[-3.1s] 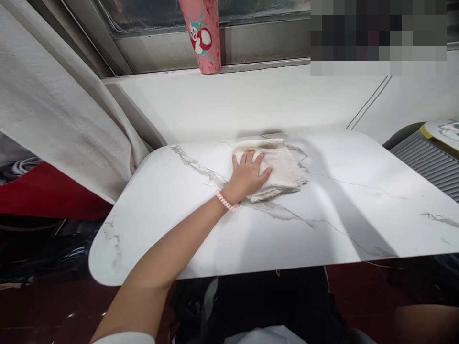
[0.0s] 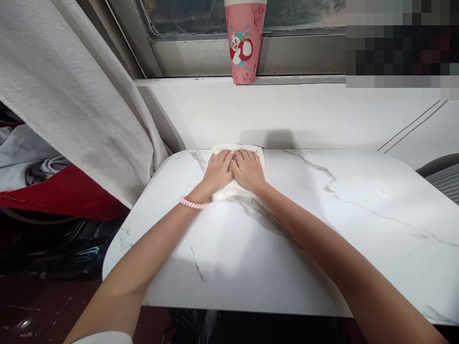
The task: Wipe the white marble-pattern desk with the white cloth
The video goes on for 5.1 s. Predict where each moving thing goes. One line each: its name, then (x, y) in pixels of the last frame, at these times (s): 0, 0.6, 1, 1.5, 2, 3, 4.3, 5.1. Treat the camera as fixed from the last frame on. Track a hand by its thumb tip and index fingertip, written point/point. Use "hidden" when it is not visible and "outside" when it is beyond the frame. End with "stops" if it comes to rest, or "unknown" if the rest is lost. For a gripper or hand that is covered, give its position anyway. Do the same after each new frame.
white cloth: (236, 173) (194, 282) (174, 240) (202, 173) (193, 162) (157, 253) (211, 202) (243, 251)
left hand: (233, 165)/(235, 154) (185, 271)/(195, 237) (168, 231)/(178, 206) (200, 167)/(207, 160) (188, 159)/(195, 150) (150, 248)/(157, 218) (207, 198)/(211, 182) (239, 236)/(242, 211)
right hand: (234, 160)/(233, 156) (182, 275)/(185, 237) (163, 229)/(170, 205) (197, 163)/(201, 156) (184, 153)/(190, 148) (140, 249)/(149, 220) (206, 194)/(206, 181) (241, 235)/(237, 212)

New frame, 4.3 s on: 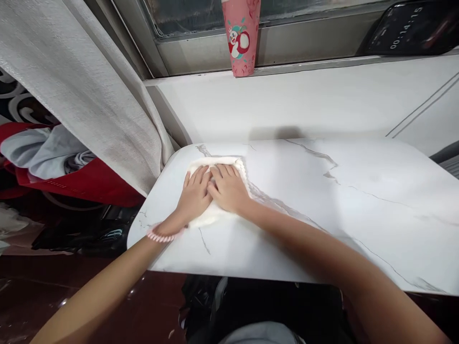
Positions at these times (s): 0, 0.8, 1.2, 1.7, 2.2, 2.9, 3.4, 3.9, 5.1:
white cloth: (215, 189) (245, 230) (247, 176) (253, 155) (261, 159) (292, 238) (299, 205) (296, 160) (341, 205)
left hand: (212, 186)/(215, 171) (240, 217)/(243, 196) (246, 170)/(248, 160) (252, 148)/(253, 141) (262, 153)/(262, 145) (291, 229)/(289, 204) (300, 198)/(297, 181) (299, 153)/(298, 146) (345, 199)/(333, 180)
right hand: (210, 182)/(210, 170) (242, 215)/(238, 196) (246, 165)/(242, 157) (253, 144)/(248, 139) (263, 148)/(258, 143) (293, 228)/(286, 201) (302, 193)/(291, 178) (299, 150)/(292, 141) (348, 195)/(333, 179)

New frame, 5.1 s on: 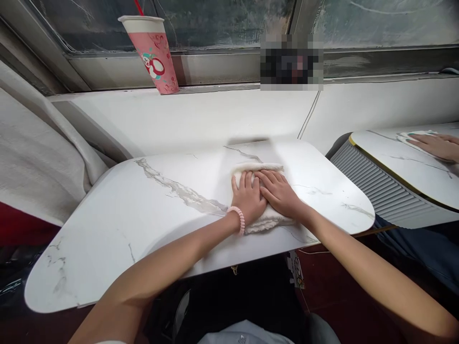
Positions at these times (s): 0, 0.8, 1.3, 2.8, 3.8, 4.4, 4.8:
white cloth: (261, 196) (283, 196) (271, 165) (300, 183) (341, 198) (313, 164) (300, 153)
left hand: (262, 190)/(257, 177) (289, 189)/(282, 175) (274, 159)/(270, 152) (305, 178)/(297, 165) (353, 191)/(337, 174) (316, 157)/(311, 151) (303, 146)/(299, 142)
right hand: (261, 187)/(253, 176) (287, 186)/(277, 174) (273, 156)/(265, 151) (302, 175)/(294, 163) (345, 187)/(332, 174) (313, 153)/(305, 150) (300, 142)/(293, 140)

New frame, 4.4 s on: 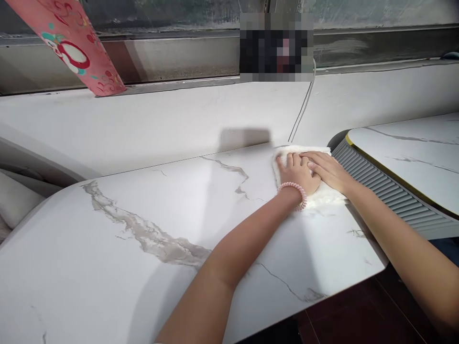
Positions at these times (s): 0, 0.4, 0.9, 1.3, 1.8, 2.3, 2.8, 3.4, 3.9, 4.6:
white cloth: (308, 175) (293, 161) (285, 156) (293, 163) (335, 212) (321, 237) (282, 197) (258, 162) (254, 166) (283, 246)
left hand: (312, 168)/(305, 159) (295, 153)/(290, 147) (288, 147)/(283, 141) (298, 157)/(292, 148) (347, 207)/(332, 183) (331, 232)/(316, 202) (288, 188)/(280, 173) (263, 153)/(259, 147) (259, 159)/(255, 151) (285, 238)/(276, 210)
right hand: (309, 164)/(298, 157) (292, 148)/(284, 145) (284, 142)/(277, 141) (295, 152)/(287, 146) (341, 202)/(325, 183) (322, 225)/(308, 201) (283, 182)/(273, 172) (261, 150)/(254, 145) (257, 156)/(251, 149) (284, 236)/(273, 209)

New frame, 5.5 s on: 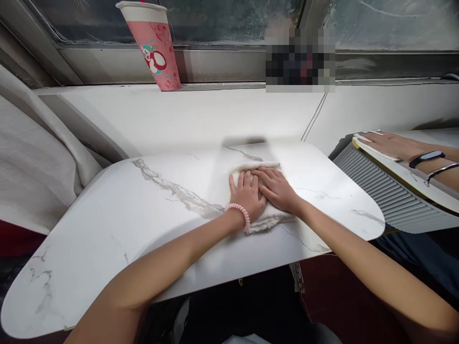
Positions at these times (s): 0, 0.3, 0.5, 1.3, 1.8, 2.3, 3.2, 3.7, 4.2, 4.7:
white cloth: (260, 196) (249, 173) (243, 165) (234, 177) (244, 226) (213, 228) (200, 163) (192, 163) (179, 189) (137, 279)
left hand: (262, 189)/(256, 176) (250, 168)/(247, 159) (245, 160)/(243, 152) (234, 172)/(232, 162) (246, 223)/(242, 201) (217, 222)/(214, 200) (199, 157)/(203, 149) (188, 160)/(193, 150) (176, 188)/(180, 173) (133, 277)/(140, 239)
right hand: (259, 185)/(250, 174) (248, 164)/(241, 157) (243, 156)/(237, 150) (233, 168)/(227, 160) (242, 218)/(238, 198) (213, 216)/(209, 197) (199, 153)/(197, 147) (187, 155)/(187, 148) (174, 183)/(173, 172) (121, 279)/(124, 243)

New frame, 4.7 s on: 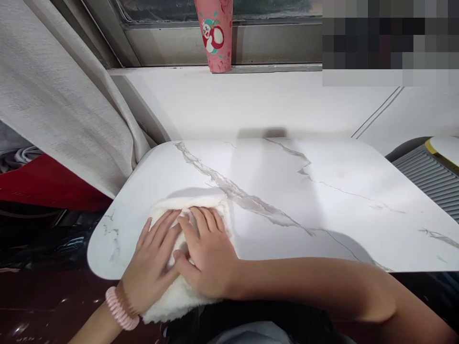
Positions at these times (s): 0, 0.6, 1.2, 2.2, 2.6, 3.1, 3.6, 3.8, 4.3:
white cloth: (186, 252) (188, 169) (195, 150) (142, 236) (147, 215) (167, 164) (171, 157) (165, 171) (150, 251)
left hand: (181, 250)/(188, 217) (186, 167)/(193, 156) (193, 145)/(200, 139) (135, 232)/(144, 206) (144, 212)/(148, 191) (166, 161)/(171, 152) (168, 157)/(173, 146) (162, 171)/(169, 158) (148, 249)/(154, 217)
right hand: (176, 250)/(177, 218) (183, 162)/(185, 149) (190, 139)/(192, 135) (127, 232)/(128, 208) (136, 207)/(133, 191) (162, 157)/(162, 147) (163, 152)/(165, 143) (155, 166)/(159, 155) (136, 254)/(137, 224)

